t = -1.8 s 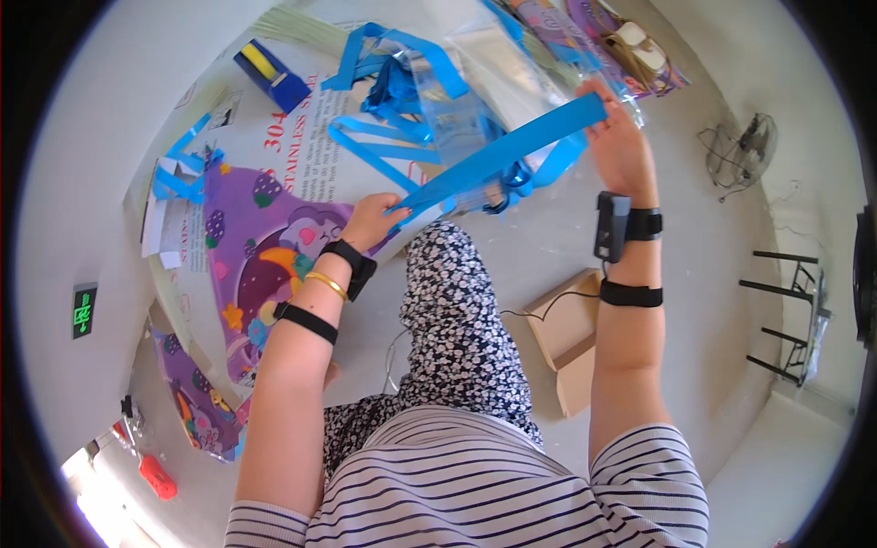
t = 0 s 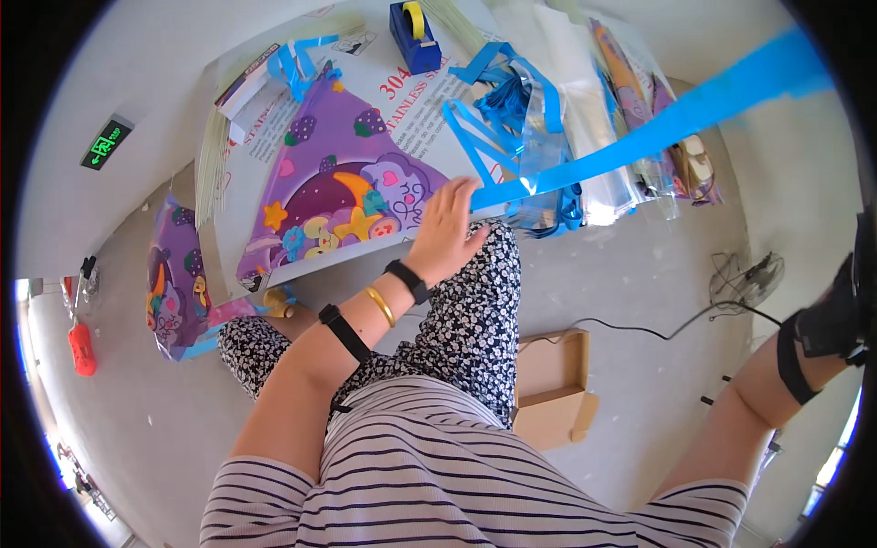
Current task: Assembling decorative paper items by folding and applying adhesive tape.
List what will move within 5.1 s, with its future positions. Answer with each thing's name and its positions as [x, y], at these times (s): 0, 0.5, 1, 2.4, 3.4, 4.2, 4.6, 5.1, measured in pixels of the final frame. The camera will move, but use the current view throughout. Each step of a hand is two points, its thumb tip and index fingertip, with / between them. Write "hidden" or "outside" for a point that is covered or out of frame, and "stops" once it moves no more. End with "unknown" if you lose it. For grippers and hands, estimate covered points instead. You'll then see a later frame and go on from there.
long blue ribbon: [637, 144] [392, 142] [386, 185] [440, 210] [453, 213] [460, 218] [458, 218] [455, 212]
left hand: [487, 233]/[474, 177] [433, 146]/[440, 135] [302, 227]/[300, 213] [319, 248]/[318, 223] [319, 243]/[312, 229] [328, 247]/[329, 225] [333, 238]/[328, 232] [320, 232]/[314, 230]

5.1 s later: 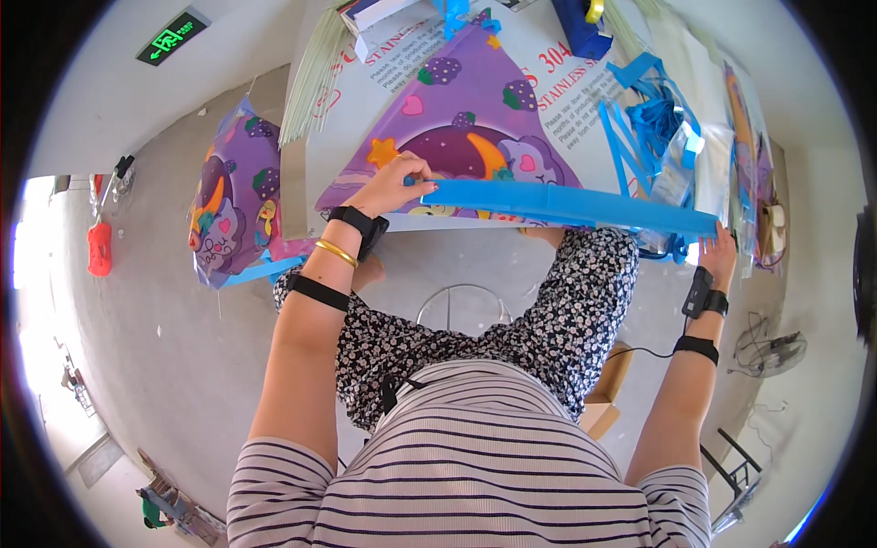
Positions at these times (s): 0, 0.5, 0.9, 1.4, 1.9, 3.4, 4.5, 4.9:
long blue ribbon: [575, 205] [564, 207] [563, 212] [508, 197] [495, 196] stops
left hand: [433, 189]/[425, 185] [420, 188]/[410, 185] [419, 195]/[420, 192] [413, 170]/[414, 197] [430, 197]/[415, 191] [418, 197]/[405, 192] stops
right hand: [725, 231]/[718, 219] [721, 238]/[711, 228] [661, 215]/[689, 189] [438, 250]/[446, 205] [437, 245]/[438, 207] [578, 231]/[574, 219] [571, 226]/[588, 210] [585, 223]/[589, 200]

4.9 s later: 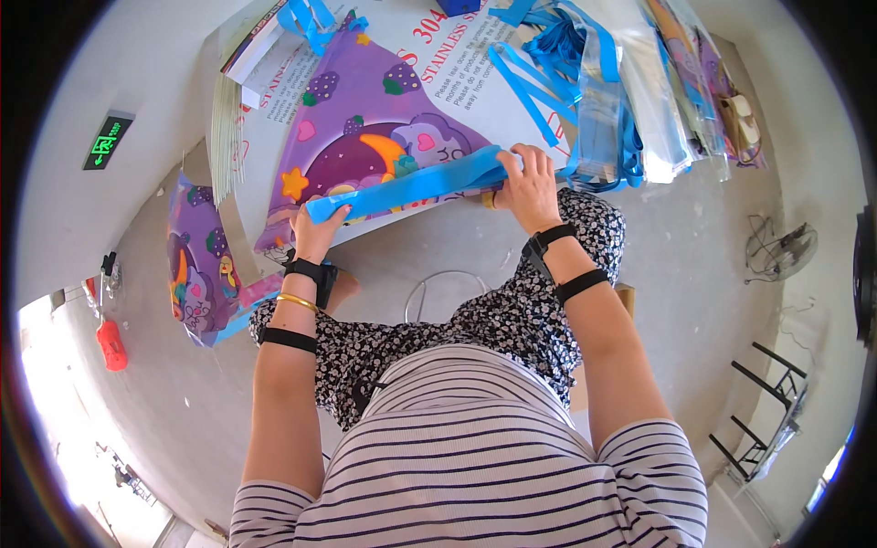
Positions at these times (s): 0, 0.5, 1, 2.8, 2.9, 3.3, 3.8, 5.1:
long blue ribbon: [408, 188] [409, 187] [407, 186] [405, 170] [404, 170] [405, 172] [399, 172] [417, 149]
left hand: [348, 209]/[333, 209] [349, 208]/[333, 209] [348, 208]/[332, 208] [377, 220]/[376, 184] [378, 220]/[377, 184] [382, 220]/[380, 185] [378, 222]/[374, 185] [336, 198]/[344, 182]
right hand: [513, 177]/[505, 152] [512, 183]/[502, 171] [510, 183]/[496, 169] [526, 173]/[506, 147] [521, 174]/[502, 147] [424, 196]/[420, 158] [478, 180]/[494, 138] [503, 135]/[502, 128]

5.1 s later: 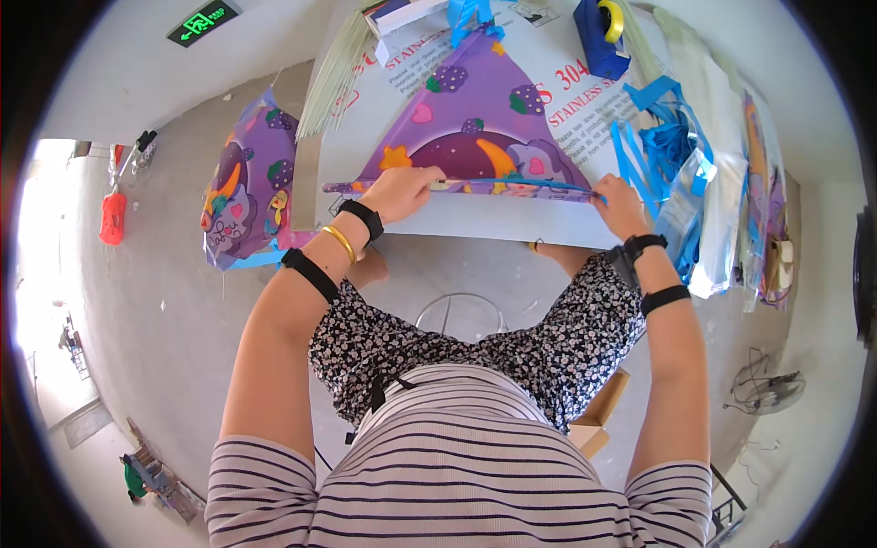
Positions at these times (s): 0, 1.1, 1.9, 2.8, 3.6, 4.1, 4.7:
long blue ribbon: [515, 179] [498, 156] [605, 182] stops
left hand: [425, 189]/[438, 178] [421, 179]/[416, 174] [420, 181]/[415, 176] [437, 194]/[449, 172] [452, 225]/[457, 179] [392, 200]/[373, 167] [390, 198]/[373, 172]
right hand: [591, 201]/[593, 194] [534, 172]/[534, 141] [532, 174]/[534, 170] [535, 169]/[538, 164] [514, 215]/[532, 171] unknown

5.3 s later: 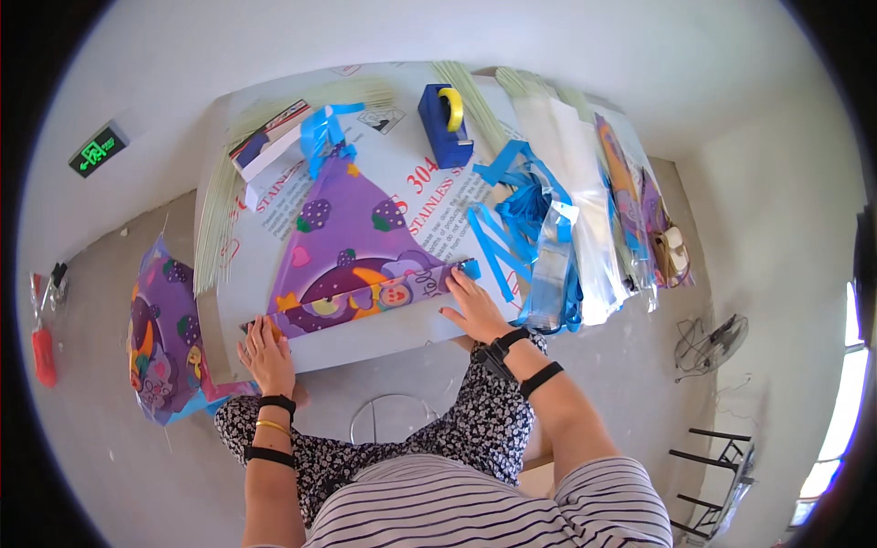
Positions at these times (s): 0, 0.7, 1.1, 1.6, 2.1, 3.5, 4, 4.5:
thin pale rod: hidden hidden [504, 116] [640, 68] [413, 285] [385, 300] stops
left hand: [280, 340]/[264, 318] [274, 356]/[257, 330] [275, 352]/[259, 326] [278, 343]/[261, 321] [287, 329]/[270, 311] [332, 354]/[321, 318] [328, 354]/[317, 317] unknown
right hand: [445, 309]/[449, 280] [496, 129]/[504, 130] [508, 116]/[511, 118] [657, 53]/[654, 53] [431, 279]/[425, 277] [388, 298]/[389, 296] stops

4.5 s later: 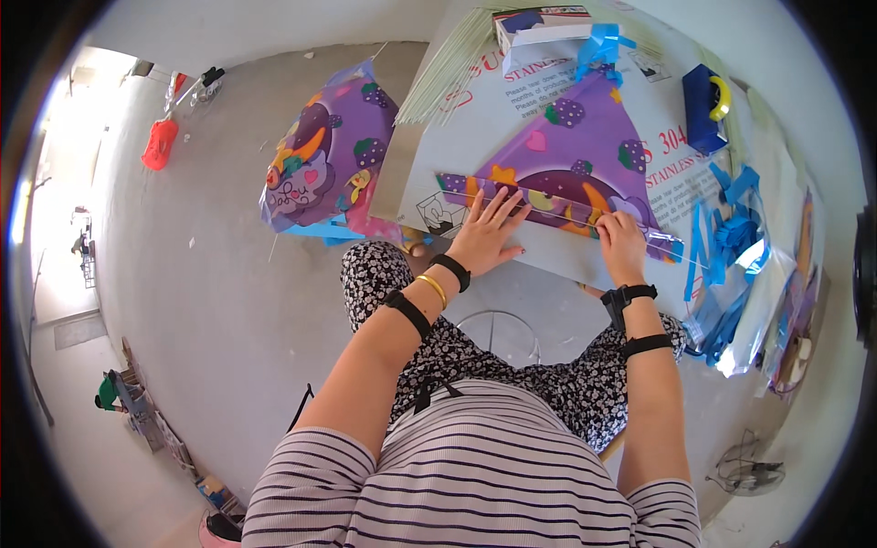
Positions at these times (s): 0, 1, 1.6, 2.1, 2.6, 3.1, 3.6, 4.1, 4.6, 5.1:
piece of clear tape: hidden hidden hidden [718, 139] [706, 144] [660, 215] [596, 223] [597, 223] [596, 221] [600, 227]
right hand: [600, 226]/[602, 225] [659, 200]/[665, 195] [715, 130]/[716, 136] [721, 138]/[728, 156] [707, 142]/[709, 153] [666, 216]/[659, 216] [590, 226]/[591, 228] [592, 224]/[596, 231] [594, 227]/[599, 231] [594, 232]/[599, 233]

